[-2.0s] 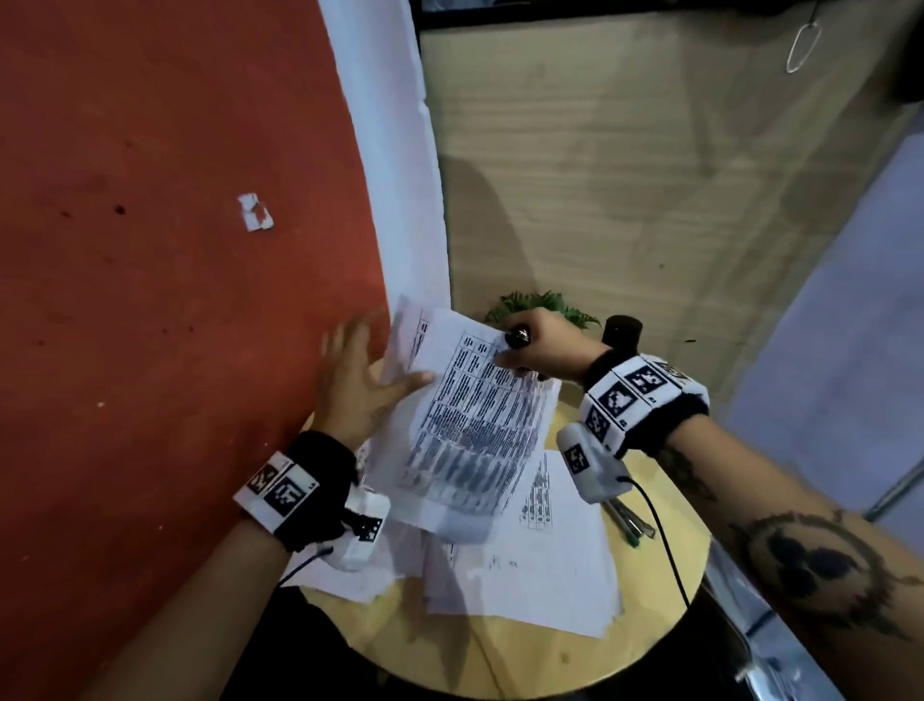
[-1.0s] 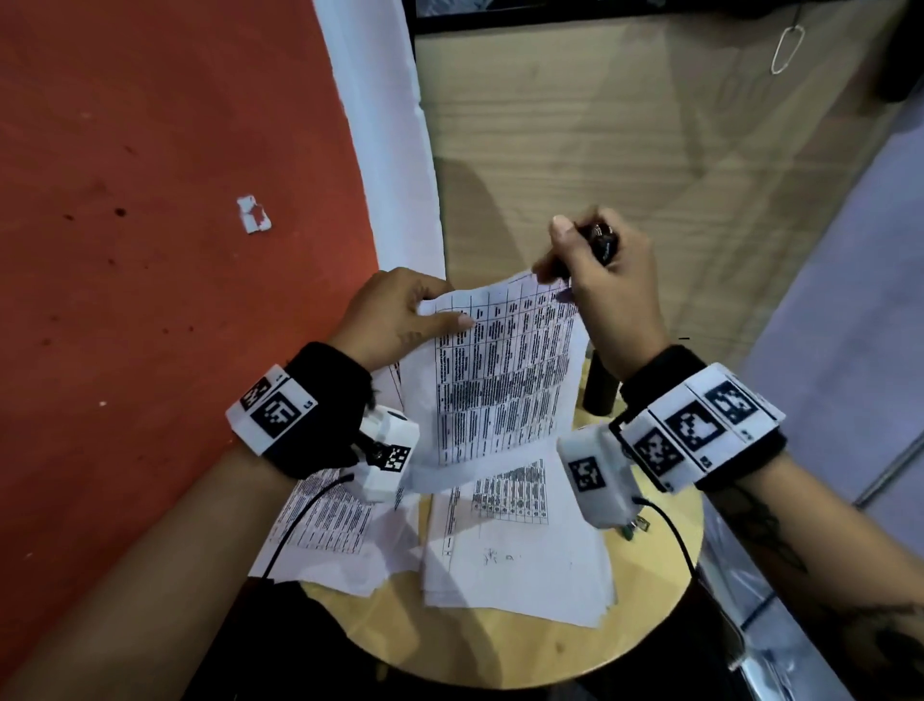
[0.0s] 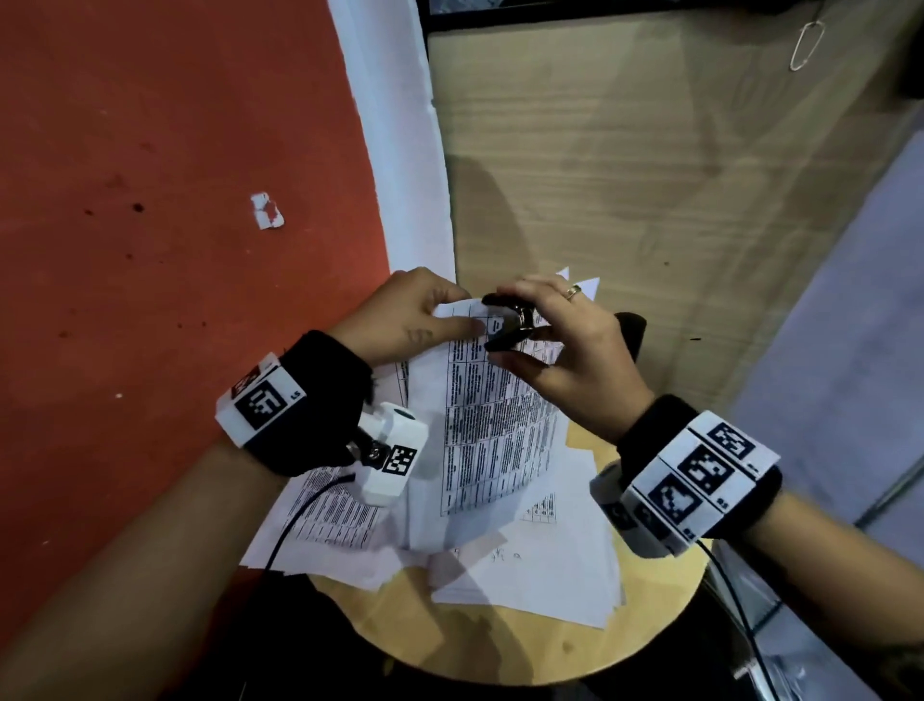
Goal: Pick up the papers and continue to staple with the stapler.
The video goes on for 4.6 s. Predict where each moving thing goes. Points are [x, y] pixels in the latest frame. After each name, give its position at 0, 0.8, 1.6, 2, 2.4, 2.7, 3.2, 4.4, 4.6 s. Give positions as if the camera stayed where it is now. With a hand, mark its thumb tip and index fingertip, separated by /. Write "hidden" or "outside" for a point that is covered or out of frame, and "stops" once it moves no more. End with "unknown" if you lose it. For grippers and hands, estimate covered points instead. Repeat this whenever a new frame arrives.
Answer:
small black stapler: [510, 321] [509, 322] [497, 335] [504, 326] [524, 313] [512, 323] [523, 342] [518, 330] [513, 330]
paper set with full-page table: [491, 412] [501, 429] [478, 431] [493, 430] [516, 414] [511, 405] [480, 399] [467, 380] [475, 402]
left hand: [493, 327]/[482, 333] [483, 304]/[492, 321] [477, 289]/[455, 322] [485, 325]/[491, 324] [495, 330]/[501, 312] [500, 309]/[500, 314] [471, 309]/[463, 308] [496, 318]/[471, 324] [503, 314]/[487, 311]
right hand: [489, 350]/[494, 292] [501, 342]/[488, 297] [499, 330]/[475, 314] [496, 330]/[486, 309] [495, 331]/[501, 292] [499, 329]/[496, 300] [514, 347]/[511, 326] [503, 360]/[502, 310] [507, 342]/[502, 300]

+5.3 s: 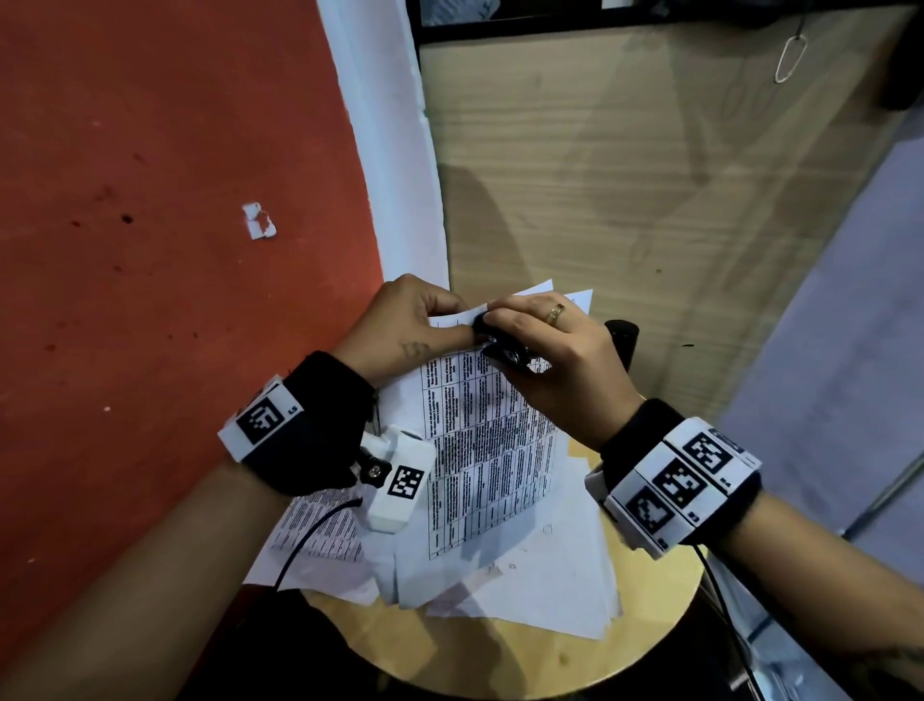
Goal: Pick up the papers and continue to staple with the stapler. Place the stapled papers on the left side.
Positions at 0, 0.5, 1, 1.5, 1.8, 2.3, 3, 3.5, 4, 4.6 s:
small black stapler: [504, 344] [507, 330] [516, 316] [529, 360] [532, 395] [537, 391] [531, 415] [566, 540] stops
paper set with full-page table: [484, 441] [480, 431] [486, 413] [446, 413] [446, 416] [477, 396] [430, 390] [392, 427] [336, 531] [336, 531]
left hand: [492, 329]/[481, 334] [484, 332]/[486, 325] [490, 316]/[484, 316] [439, 323]/[424, 335] [437, 341]/[426, 346] [444, 350]/[450, 332] [396, 401]/[385, 376] [344, 474]/[319, 461] [336, 460]/[308, 441] [483, 488]/[438, 473]
right hand: [494, 343]/[486, 314] [491, 336]/[488, 307] [486, 333]/[495, 295] [512, 368]/[516, 346] [511, 417]/[520, 387] [527, 415]/[519, 378] [515, 423]/[524, 407] [545, 543]/[552, 543] [551, 544]/[561, 545] [550, 545]/[562, 542]

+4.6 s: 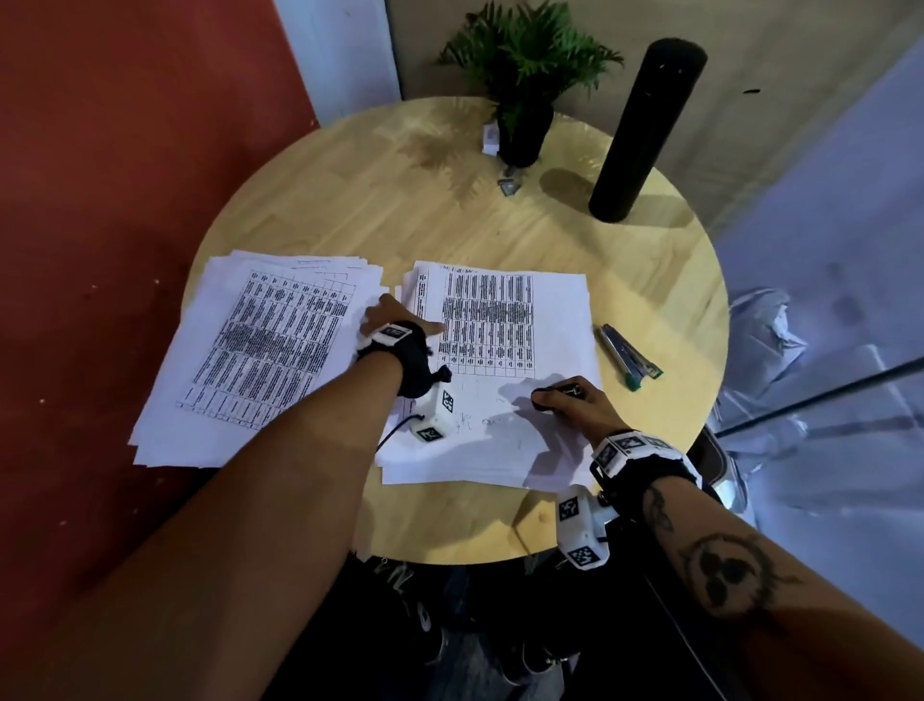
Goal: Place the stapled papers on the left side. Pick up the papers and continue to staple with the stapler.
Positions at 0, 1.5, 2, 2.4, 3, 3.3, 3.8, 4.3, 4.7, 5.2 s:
small black stapler: [557, 396] [575, 249] [613, 160] [693, 23] hidden hidden hidden hidden hidden hidden
paper set with half-page table: [491, 373] [480, 297] [442, 269] [449, 252] [451, 310] [453, 390] hidden [359, 464] [368, 312] [436, 210]
left hand: [447, 324]/[389, 306] [402, 309]/[391, 281] [317, 185]/[213, 33] outside unknown
right hand: [532, 396]/[547, 393] [544, 279]/[555, 234] [544, 237]/[552, 154] [533, 191]/[560, 8] unknown

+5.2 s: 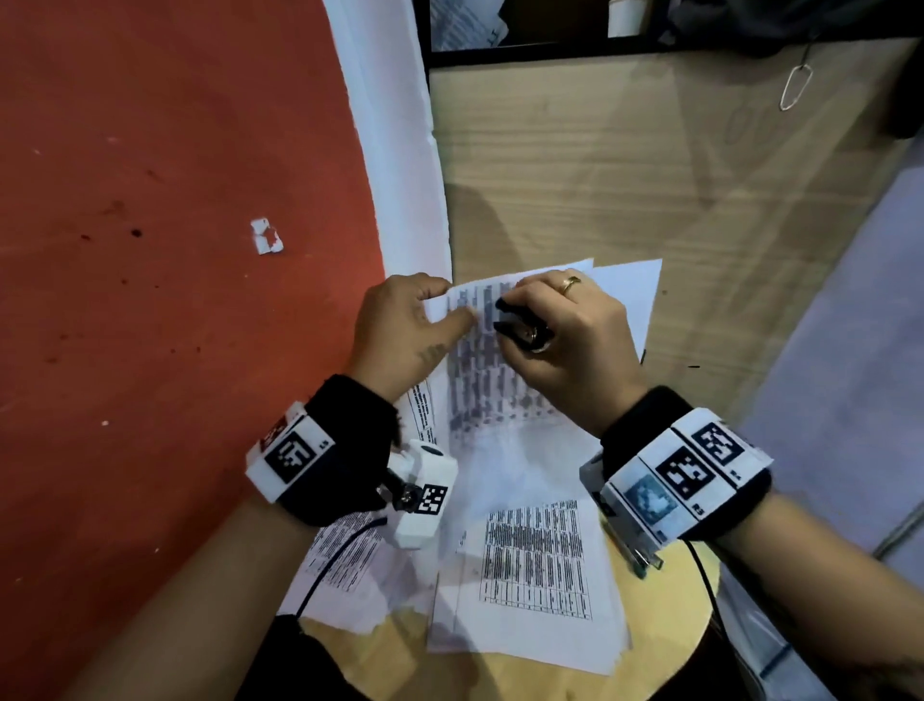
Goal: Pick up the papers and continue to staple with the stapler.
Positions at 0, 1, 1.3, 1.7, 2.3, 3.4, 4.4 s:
small black stapler: [524, 327] [537, 350] [539, 345] [534, 332] [552, 336] [534, 335] [540, 313]
paper set with half-page table: [513, 397] [512, 407] [519, 405] [523, 410] [507, 413] [532, 454] [504, 403]
left hand: [489, 297]/[476, 299] [504, 345]/[483, 334] [509, 329]/[493, 319] [519, 323]/[502, 329] [505, 348]/[487, 326] [526, 332]/[508, 336] [507, 314]/[506, 300]
right hand: [505, 326]/[510, 306] [527, 381]/[511, 338] [525, 379]/[513, 331] [520, 353]/[509, 306] [540, 373]/[522, 324] [524, 340]/[510, 308] [515, 329]/[517, 291]

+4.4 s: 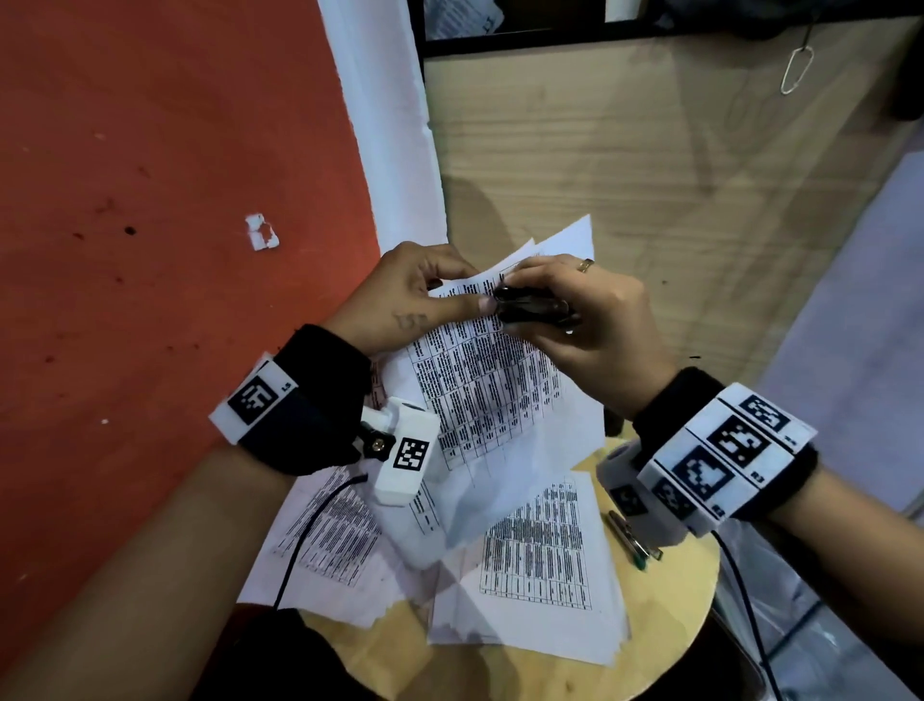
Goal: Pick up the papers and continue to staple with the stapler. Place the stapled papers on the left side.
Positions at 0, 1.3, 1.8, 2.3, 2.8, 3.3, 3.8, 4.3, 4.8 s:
small black stapler: [533, 306] [547, 388] [572, 338] [562, 418] [569, 560] [582, 567] stops
paper set with half-page table: [494, 397] [479, 422] [481, 367] [372, 430] [349, 537] [345, 527] stops
left hand: [499, 307]/[497, 294] [461, 336]/[476, 303] [381, 329]/[373, 301] [321, 397]/[323, 388] [322, 493]/[309, 485] [345, 471]/[314, 448] [501, 505]/[462, 494] [491, 511]/[463, 489] [509, 512]/[484, 474]
right hand: [508, 323]/[509, 284] [543, 420]/[520, 378] [558, 366]/[548, 322] [553, 415]/[558, 410] [564, 551]/[579, 574] [576, 555]/[570, 574] [567, 550]/[567, 576] [563, 541]/[572, 582] [562, 549]/[568, 579]

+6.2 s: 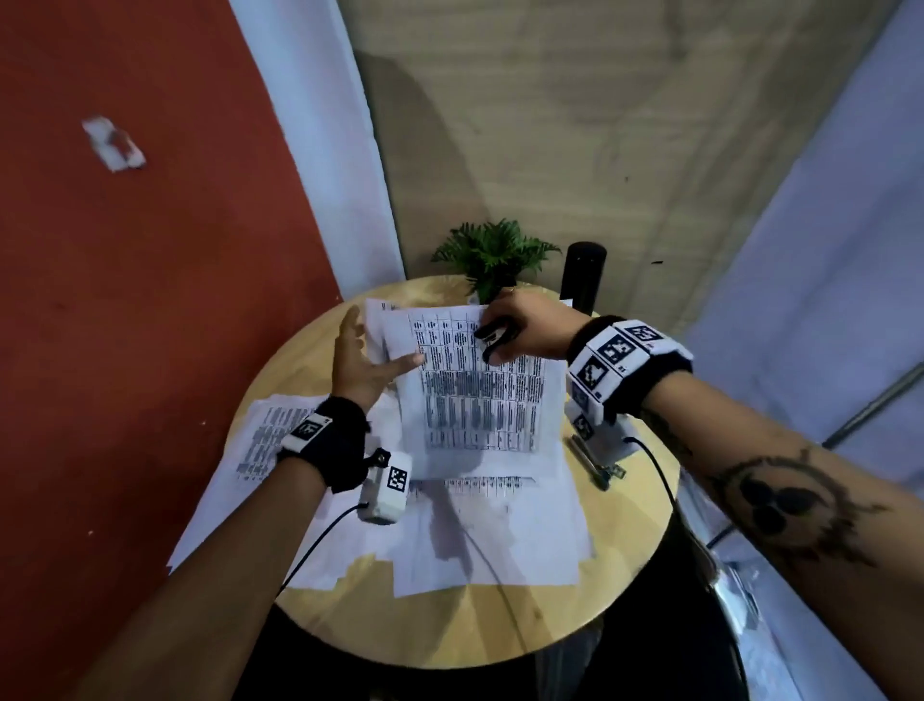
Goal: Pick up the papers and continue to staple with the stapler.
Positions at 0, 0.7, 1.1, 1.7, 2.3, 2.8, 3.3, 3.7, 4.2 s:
small black stapler: [498, 335] [516, 272] [524, 267] [533, 242] [437, 270] [424, 272] [434, 279] [435, 273] [442, 254]
paper set with full-page table: [474, 390] [460, 366] [465, 374] [479, 401] [465, 433] [447, 423] [456, 447] [450, 447] [433, 434]
left hand: [423, 355]/[374, 315] [360, 288]/[299, 213] [426, 283]/[405, 269] [439, 267]/[415, 281] [420, 260]/[395, 285] [397, 249]/[375, 269] [399, 274]/[367, 279] [398, 278]/[375, 284] [395, 255]/[394, 253]
right hand: [489, 361]/[485, 333] [502, 311]/[484, 265] [503, 312]/[477, 252] [483, 295]/[502, 215] [440, 286]/[400, 233] [420, 283]/[383, 233] [437, 275]/[381, 237] [424, 275]/[397, 244] [413, 259]/[405, 221]

